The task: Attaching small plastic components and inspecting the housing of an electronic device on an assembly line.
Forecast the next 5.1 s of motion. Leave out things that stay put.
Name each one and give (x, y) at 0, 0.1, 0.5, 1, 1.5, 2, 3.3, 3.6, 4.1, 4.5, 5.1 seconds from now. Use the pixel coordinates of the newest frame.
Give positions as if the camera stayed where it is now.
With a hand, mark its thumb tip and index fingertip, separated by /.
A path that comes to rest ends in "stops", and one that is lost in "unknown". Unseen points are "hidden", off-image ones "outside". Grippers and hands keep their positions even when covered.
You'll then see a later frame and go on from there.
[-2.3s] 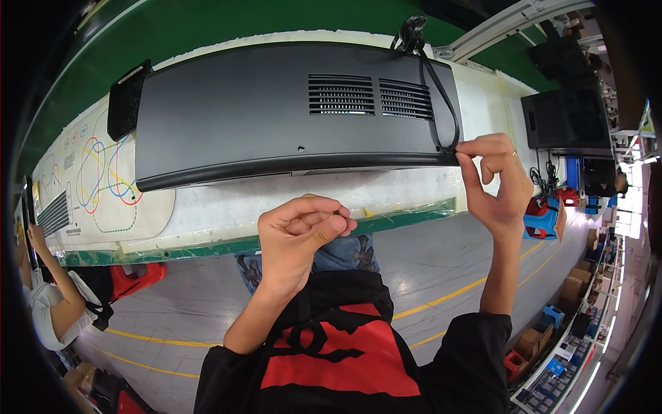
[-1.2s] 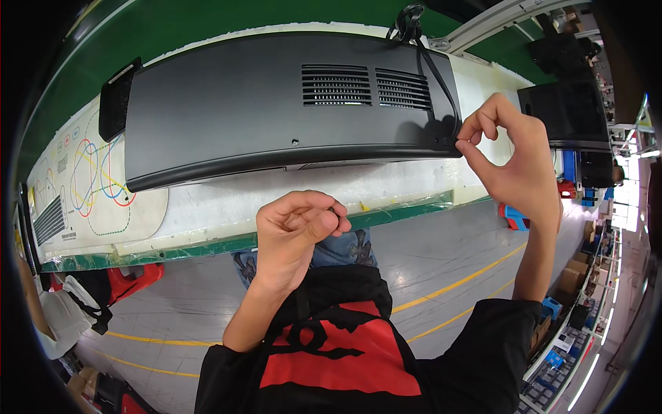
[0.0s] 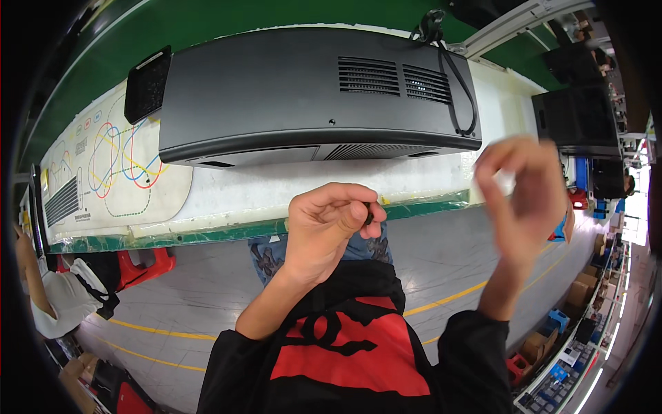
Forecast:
small black plastic plug: (368, 215) (365, 215) (370, 211) (383, 213) (454, 132) hidden hidden hidden hidden hidden hidden
small black plastic plug: hidden hidden hidden hidden hidden hidden (348, 218) (353, 215) (359, 214) (353, 125) (346, 127)
left hand: (352, 211)/(367, 194) (355, 212)/(371, 196) (366, 219)/(371, 201) (378, 214)/(374, 199) (370, 212)/(368, 202) (352, 203)/(354, 193) (330, 225)/(341, 216) (334, 222)/(345, 206) (341, 213)/(347, 204) (311, 209)/(315, 202) (221, 210)/(216, 205)
right hand: (464, 170)/(490, 157) (423, 215)/(444, 212) (386, 225)/(399, 224) (395, 223)/(415, 233) (471, 133)/(492, 130) (468, 133)/(472, 126) (352, 222)/(378, 234) (354, 214)/(380, 239) (359, 212)/(381, 227) (356, 123)/(383, 107) (351, 94)/(320, 67)

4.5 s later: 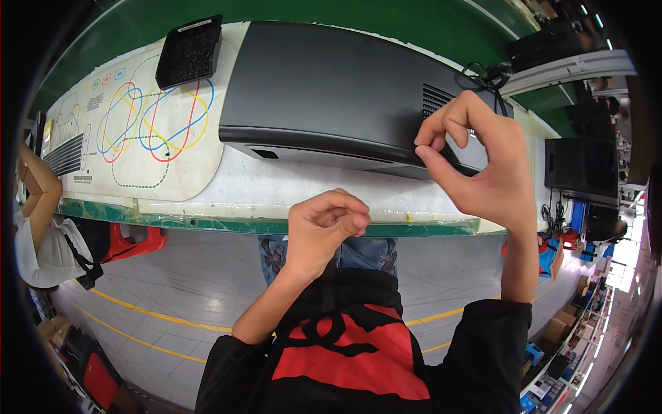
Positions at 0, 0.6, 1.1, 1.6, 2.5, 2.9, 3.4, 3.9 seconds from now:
black speaker housing with power cord: (374, 99) (374, 99) (374, 99) (376, 105) (376, 89) (382, 89) stops
small black plastic plug: (416, 146) (405, 145) (397, 144) hidden hidden hidden hidden hidden
small black plastic plug: hidden hidden hidden hidden hidden (410, 209) (429, 215) (516, 107)
left hand: (364, 217)/(364, 211) (256, 200)/(251, 193) (176, 142)/(187, 171) (202, 136)/(225, 137) (239, 108)/(266, 77) (395, 215)/(407, 180) (415, 206)/(427, 167) (431, 145)/(446, 116)
right hand: (434, 149)/(470, 145) (428, 120)/(415, 89) (532, 195)/(537, 194) (499, 182)/(469, 166) (511, 127)/(509, 117) (455, 225)/(494, 222) (444, 215)/(461, 221) (519, 120)/(542, 127)

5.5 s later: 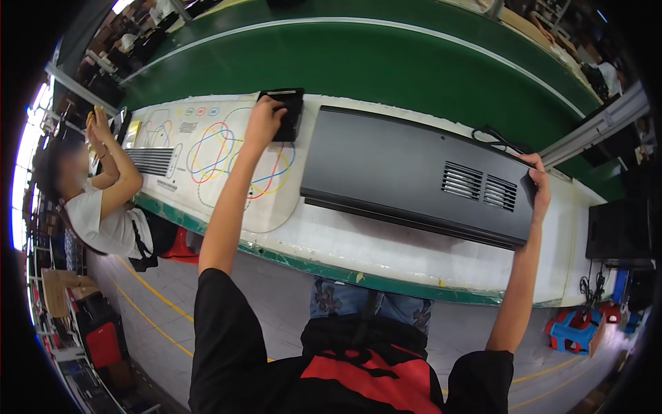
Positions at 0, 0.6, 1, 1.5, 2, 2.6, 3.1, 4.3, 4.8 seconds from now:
black speaker housing with power cord: (422, 174) (422, 174) (422, 174) (422, 174) (422, 174) (422, 174) (440, 166) (495, 40) (529, 69)
small black plastic plug: hidden hidden (362, 208) (399, 205) (443, 140) hidden hidden hidden hidden
left hand: (284, 110)/(282, 105) (290, 105)/(295, 95) (351, 208)/(360, 189) (387, 208)/(393, 188) (388, 187)/(392, 174) (354, 202)/(344, 171) (341, 174)/(334, 158) (391, 156)/(390, 168) (378, 152)/(377, 165)
right hand: (535, 169)/(523, 160) (537, 172)/(528, 162) (431, 224)/(429, 223) (422, 203)/(420, 208) (459, 134)/(454, 127) (487, 138)/(486, 135) (545, 180)/(529, 166) (519, 5)/(527, 20) (615, 150)/(606, 143)

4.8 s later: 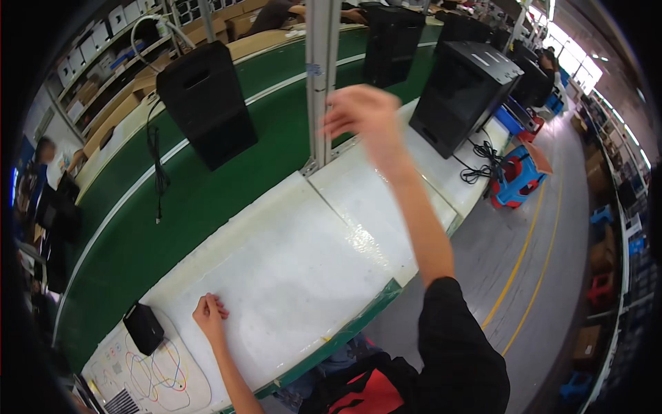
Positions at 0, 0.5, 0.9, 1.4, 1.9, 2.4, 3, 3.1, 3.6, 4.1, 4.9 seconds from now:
black speaker housing with power cord: (460, 95) (459, 97) (457, 103) (334, 191) (263, 279) (269, 283) (255, 304) (257, 295) (226, 293) (225, 301) (225, 301)
left hand: (209, 294)/(219, 301) (207, 292)/(217, 298) (219, 284)/(229, 288) (222, 287)/(244, 241) (220, 356)/(221, 346) (202, 361)/(208, 355) (209, 383)/(203, 359) (211, 372)/(206, 351) (156, 332)/(161, 321) (148, 316)/(144, 313) (171, 383)/(163, 374)
right hand: (338, 93)/(328, 98) (475, 53)/(465, 62) (472, 75)/(467, 81) (332, 251)/(325, 250) (220, 389)/(225, 381) (342, 208)/(331, 224) (326, 214)/(310, 205) (349, 231)/(330, 225) (339, 234)/(324, 226) (393, 309)/(392, 304) (299, 364)/(292, 361)

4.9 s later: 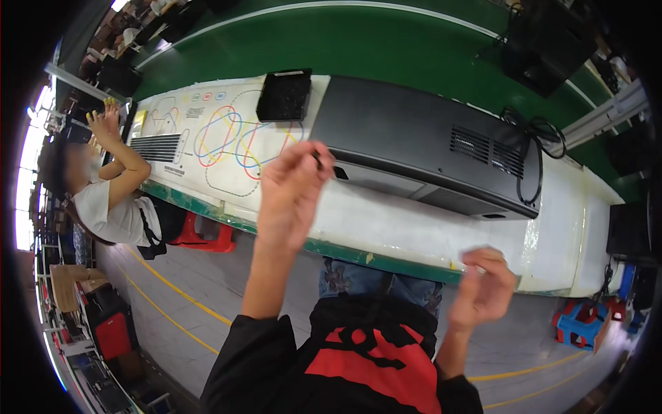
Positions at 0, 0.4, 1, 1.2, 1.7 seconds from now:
bunch of small black plastic plugs: (317, 157) (407, 232) (436, 247) (436, 247) (429, 254)
left hand: (304, 159)/(307, 141) (397, 239)/(399, 219) (427, 251)/(429, 234) (430, 256)/(431, 241) (424, 262)/(424, 248)
right hand: (474, 266)/(484, 259) (408, 243)/(431, 248) (443, 253)/(460, 258) (495, 244)/(506, 247) (543, 205)/(548, 198)

